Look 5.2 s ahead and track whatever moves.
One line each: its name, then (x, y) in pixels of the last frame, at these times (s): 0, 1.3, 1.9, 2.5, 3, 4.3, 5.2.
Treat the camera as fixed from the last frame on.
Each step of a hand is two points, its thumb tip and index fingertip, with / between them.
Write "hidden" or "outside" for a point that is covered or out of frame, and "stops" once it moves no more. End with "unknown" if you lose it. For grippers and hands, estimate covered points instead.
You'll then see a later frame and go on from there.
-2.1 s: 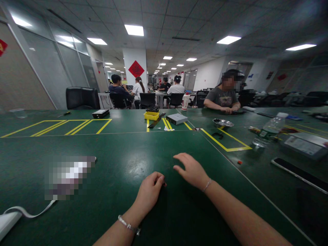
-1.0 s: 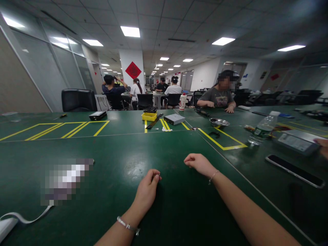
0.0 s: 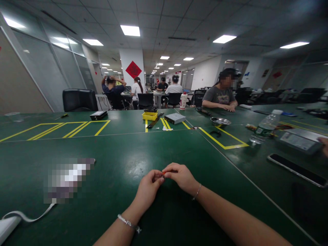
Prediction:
small red plastic piece: (163, 174) (165, 176) (167, 177) hidden hidden hidden (236, 159)
small silver metal connector: hidden hidden (163, 177) (164, 175) hidden hidden (237, 160)
left hand: (164, 178)/(164, 176) (164, 176)/(164, 174) (164, 176)/(164, 175) (164, 176)/(163, 173) (165, 178)/(162, 172) (162, 173)/(162, 170) (167, 189)/(165, 173)
right hand: (165, 175)/(162, 173) (161, 181)/(158, 173) (164, 180)/(160, 175) (165, 180)/(163, 176) (165, 181)/(162, 177) (229, 154)/(235, 152) (198, 153)/(197, 153)

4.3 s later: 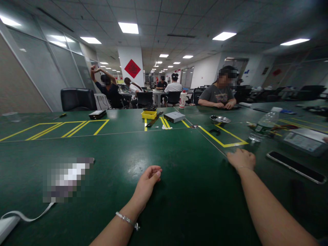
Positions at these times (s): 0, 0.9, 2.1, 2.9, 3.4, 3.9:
small silver metal connector: hidden (236, 158) hidden (162, 172) (161, 172) hidden
left hand: (161, 172)/(161, 169) (166, 187)/(164, 172) (165, 186)/(163, 172) (165, 176)/(168, 176) (160, 172)/(165, 174) (160, 172)/(163, 179)
right hand: (229, 152)/(234, 150) (197, 152)/(196, 151) (234, 154)/(238, 155) (165, 174)/(162, 173) (171, 166)/(169, 160) (229, 157)/(228, 157)

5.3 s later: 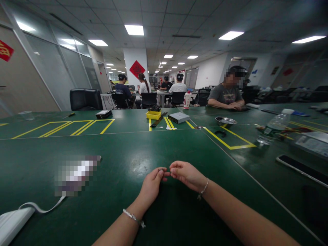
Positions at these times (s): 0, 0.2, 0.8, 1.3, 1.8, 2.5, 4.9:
left hand: (163, 170)/(168, 170) (167, 175)/(167, 174) (164, 171)/(166, 177) (165, 176)/(166, 174) (165, 176)/(165, 178) (165, 176)/(166, 177) (163, 179)/(166, 175)
right hand: (170, 172)/(172, 169) (170, 168)/(172, 170) (169, 171)/(172, 170) (170, 168)/(170, 166) (166, 170)/(167, 171) (166, 170)/(164, 173) unknown

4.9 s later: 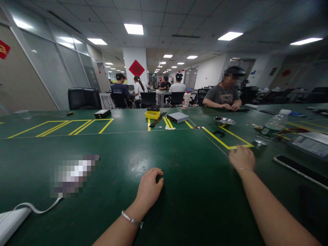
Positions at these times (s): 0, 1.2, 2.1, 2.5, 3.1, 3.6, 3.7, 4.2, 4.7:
small silver metal connector: hidden (241, 161) hidden hidden (169, 166) (165, 175) (165, 176) (165, 179) (163, 174)
left hand: (161, 179)/(164, 175) (162, 181)/(164, 175) (160, 170)/(154, 182) (163, 172)/(156, 184) (155, 164)/(166, 164) (153, 162)/(165, 165) (156, 165)/(165, 166) (165, 178)/(166, 170) (167, 178)/(163, 170)

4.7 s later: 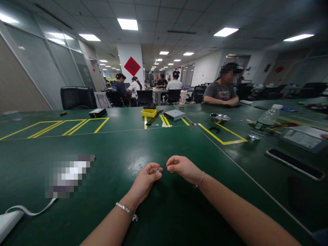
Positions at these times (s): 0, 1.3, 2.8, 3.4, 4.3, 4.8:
small red plastic piece: hidden (161, 165) hidden hidden (231, 154) (231, 154)
small silver metal connector: (159, 171) (159, 167) (200, 147) (230, 154) (230, 155) hidden
left hand: (163, 175)/(159, 167) (160, 171)/(160, 169) (159, 177)/(158, 178) (159, 175)/(159, 180) (158, 178)/(160, 168) (159, 178)/(160, 168)
right hand: (167, 170)/(167, 165) (162, 166)/(159, 164) (201, 146)/(200, 147) (232, 152)/(231, 152) (162, 180)/(159, 167) (225, 147)/(234, 147)

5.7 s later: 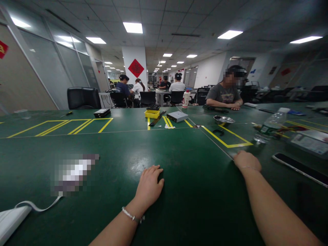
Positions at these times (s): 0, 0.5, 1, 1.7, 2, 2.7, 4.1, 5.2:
small red plastic piece: (237, 157) (237, 157) (237, 157) hidden hidden hidden (160, 167) hidden
small silver metal connector: hidden hidden (166, 174) (165, 175) (165, 175) (164, 170) (158, 171) (171, 163)
left hand: (162, 179)/(164, 170) (162, 179)/(163, 171) (164, 172)/(169, 169) (165, 175)/(167, 170) (166, 175)/(167, 170) (166, 172)/(166, 170) (163, 171)/(162, 169) (163, 175)/(164, 165)
right hand: (236, 156)/(237, 157) (219, 149)/(217, 150) (164, 177)/(161, 174) (232, 156)/(231, 155) (234, 156)/(232, 157) (169, 169)/(166, 166) (165, 171)/(163, 164) (171, 162)/(170, 164)

